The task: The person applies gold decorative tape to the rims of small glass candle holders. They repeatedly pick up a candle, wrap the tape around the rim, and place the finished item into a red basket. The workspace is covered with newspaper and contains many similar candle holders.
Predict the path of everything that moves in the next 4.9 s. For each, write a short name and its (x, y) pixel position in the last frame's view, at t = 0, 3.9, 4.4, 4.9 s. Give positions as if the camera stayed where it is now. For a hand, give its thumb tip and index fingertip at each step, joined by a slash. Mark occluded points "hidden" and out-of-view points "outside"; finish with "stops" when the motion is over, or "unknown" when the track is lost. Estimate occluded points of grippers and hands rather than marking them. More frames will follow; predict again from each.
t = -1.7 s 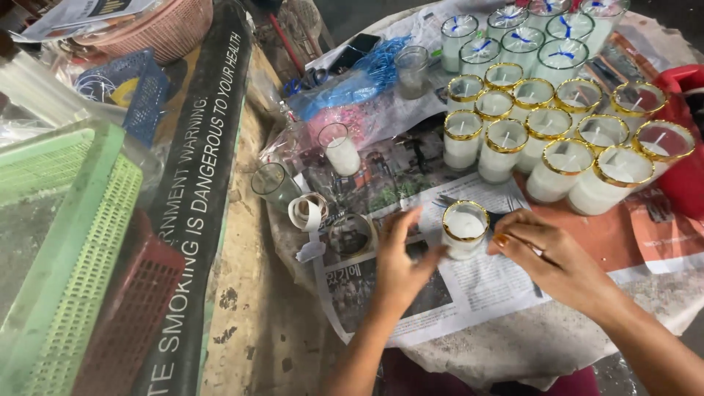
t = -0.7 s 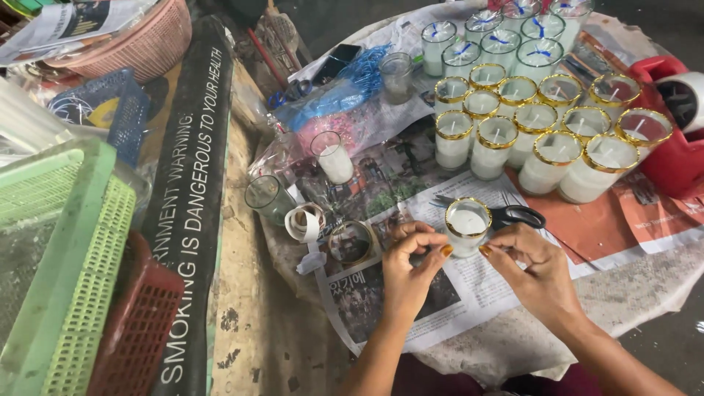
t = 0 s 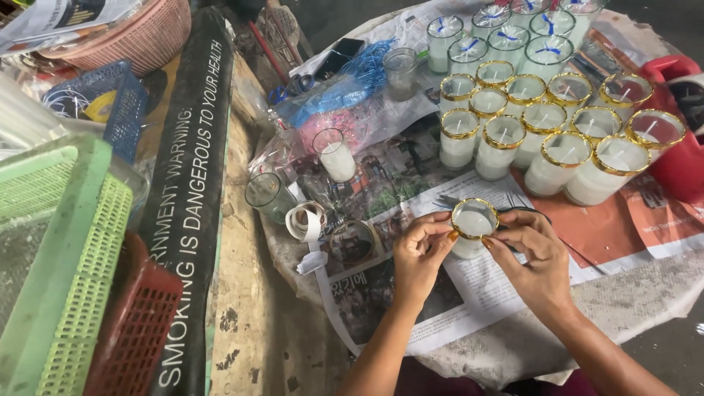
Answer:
small glass candle: (473, 227) (440, 114) stops
small glass candle: (334, 155) (336, 152) (415, 194) (468, 231)
left hand: (458, 233)/(452, 230) (346, 144)/(313, 133) (425, 189)/(381, 148) (453, 262)/(414, 216)

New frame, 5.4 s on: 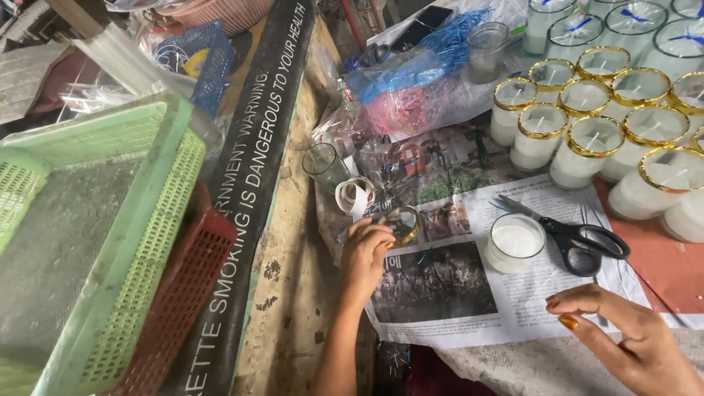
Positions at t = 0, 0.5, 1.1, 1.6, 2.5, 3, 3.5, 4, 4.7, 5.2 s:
roll of gold tape: (397, 228) (461, 275) (463, 290) (451, 284) (438, 259) (423, 238) (427, 235) stops
left hand: (383, 243)/(393, 241) (453, 303)/(457, 299) (474, 322)/(475, 321) (467, 316)/(466, 311) (456, 286)/(440, 294) (457, 257)/(428, 273) (460, 255)/(433, 266) stops
right hand: (573, 324)/(552, 309) (503, 313)/(503, 273) (512, 300)/(499, 288) (514, 301)/(502, 292) (551, 271)/(550, 268) (562, 268)/(558, 267) (566, 267)/(559, 266) (556, 253)/(551, 252) (549, 229)/(550, 216) (559, 224)/(538, 210)

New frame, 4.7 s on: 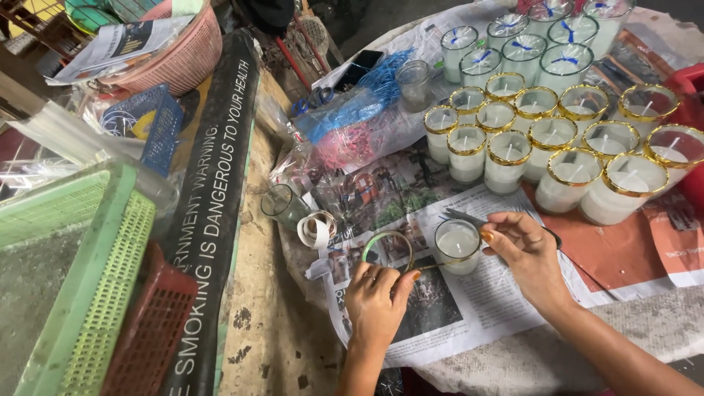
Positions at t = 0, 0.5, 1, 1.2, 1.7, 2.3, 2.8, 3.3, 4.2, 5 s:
small glass candle: (458, 246) (458, 246) (452, 236) (447, 234) (450, 235) (470, 253) (469, 253) (471, 254) (474, 260) (477, 256)
roll of gold tape: (387, 255) (385, 255) (400, 282) (415, 293) (382, 273) (404, 237) (418, 237) (418, 264) (419, 224) (422, 266)
left hand: (419, 271)/(398, 284) (417, 271)/(395, 284) (434, 302)/(414, 316) (457, 314)/(430, 336) (414, 288)/(396, 303) (431, 255)/(412, 267) (449, 259)/(427, 263) (462, 271)/(440, 289) (443, 245)/(426, 248) (462, 271)/(445, 296)
right hand: (489, 233)/(489, 221) (494, 227)/(477, 217) (441, 256)/(454, 216) (433, 253)/(450, 214) (440, 254)/(451, 214) (472, 280)/(471, 227) (485, 270)/(464, 227) (464, 271)/(473, 225) (489, 279)/(468, 234) (471, 281)/(480, 227)

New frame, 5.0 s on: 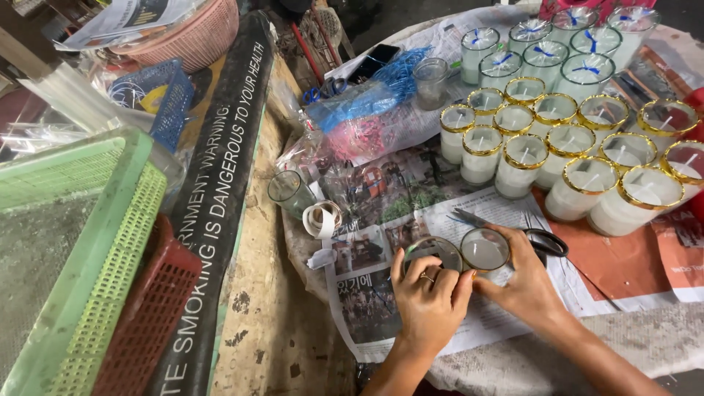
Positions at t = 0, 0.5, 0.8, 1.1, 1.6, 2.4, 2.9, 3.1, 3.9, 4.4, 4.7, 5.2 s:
roll of gold tape: (430, 261) (423, 217) (437, 218) (433, 222) (426, 255) (433, 206) (428, 218) (430, 236) (407, 228) (440, 213) (433, 222) (430, 238)
left hand: (471, 269)/(452, 292) (443, 246)/(426, 245) (456, 243)/(439, 244) (455, 248)/(439, 248) (468, 270)/(446, 285) (446, 232)/(432, 227) (448, 242)/(432, 241) (456, 260)/(437, 260) (425, 257)/(410, 252) (452, 239)/(437, 236) (450, 246)/(437, 246) (454, 264)/(434, 266)
right hand: (475, 281)/(488, 228) (483, 283)/(482, 232) (490, 287)/(473, 219) (479, 281)/(488, 220) (471, 273)/(482, 227) (488, 283)/(484, 234) (494, 270)/(480, 229) (469, 290)/(480, 226) (472, 282)/(480, 230) (484, 286)/(475, 234) (491, 274)/(474, 224) (470, 286)/(477, 230)

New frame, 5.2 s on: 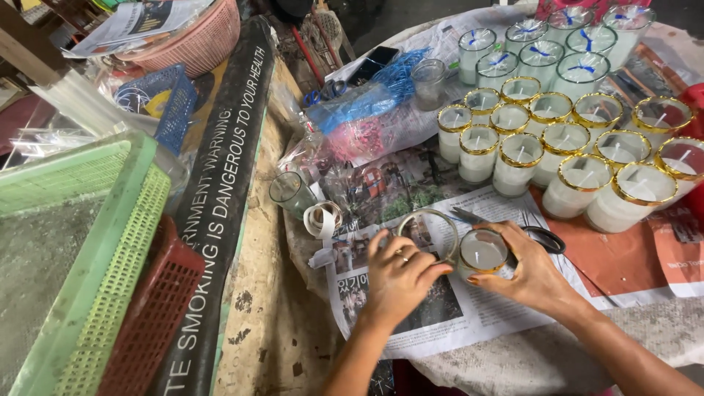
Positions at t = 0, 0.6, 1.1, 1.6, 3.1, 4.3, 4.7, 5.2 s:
small glass candle: (483, 256) (480, 259) (478, 258) (478, 258) (475, 261) (472, 244) stops
roll of gold tape: (427, 235) (430, 202) (447, 220) (434, 222) (384, 219) stops
black-handled scissors: (521, 233) (521, 233) (510, 237) (534, 207) (524, 235) stops
left hand: (451, 262)/(432, 264) (447, 226)/(431, 228) (455, 233)/(441, 240) (447, 236)/(436, 243) (490, 286)/(460, 233) (402, 272)/(364, 230) (479, 273)/(483, 262) (494, 275)/(490, 275)
right hand: (468, 283)/(474, 228) (473, 286)/(470, 229) (521, 247)/(514, 226) (550, 192)/(532, 203) (659, 233)/(644, 211) outside (646, 267)/(621, 272) (550, 240)/(524, 229)

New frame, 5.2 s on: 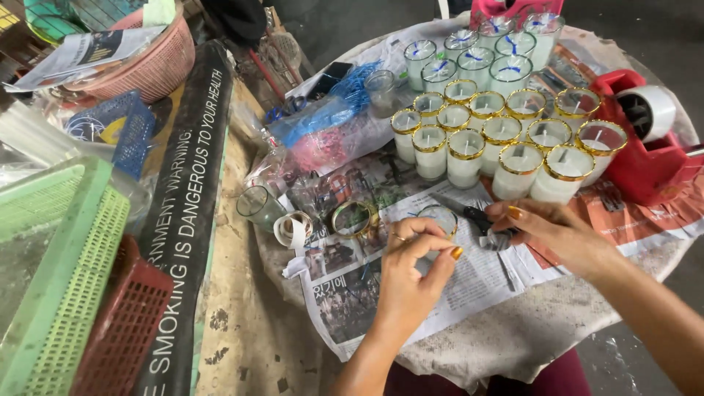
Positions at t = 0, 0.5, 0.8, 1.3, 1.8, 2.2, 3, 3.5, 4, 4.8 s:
left hand: (456, 256)/(453, 256) (422, 256)/(422, 256) (420, 250)/(419, 249) (424, 240)/(422, 239) (416, 235)/(414, 235) (446, 251)/(436, 244) (454, 248)/(432, 252) (428, 246)/(408, 229) (425, 255)/(398, 210) (441, 262)/(438, 265)
right hand: (504, 221)/(483, 215) (471, 253)/(467, 251) (464, 251)/(465, 245) (462, 245)/(463, 236) (472, 233)/(473, 227) (455, 251)/(452, 241) (703, 125)/(696, 122) outside (687, 232)/(677, 210) (472, 246)/(461, 259)

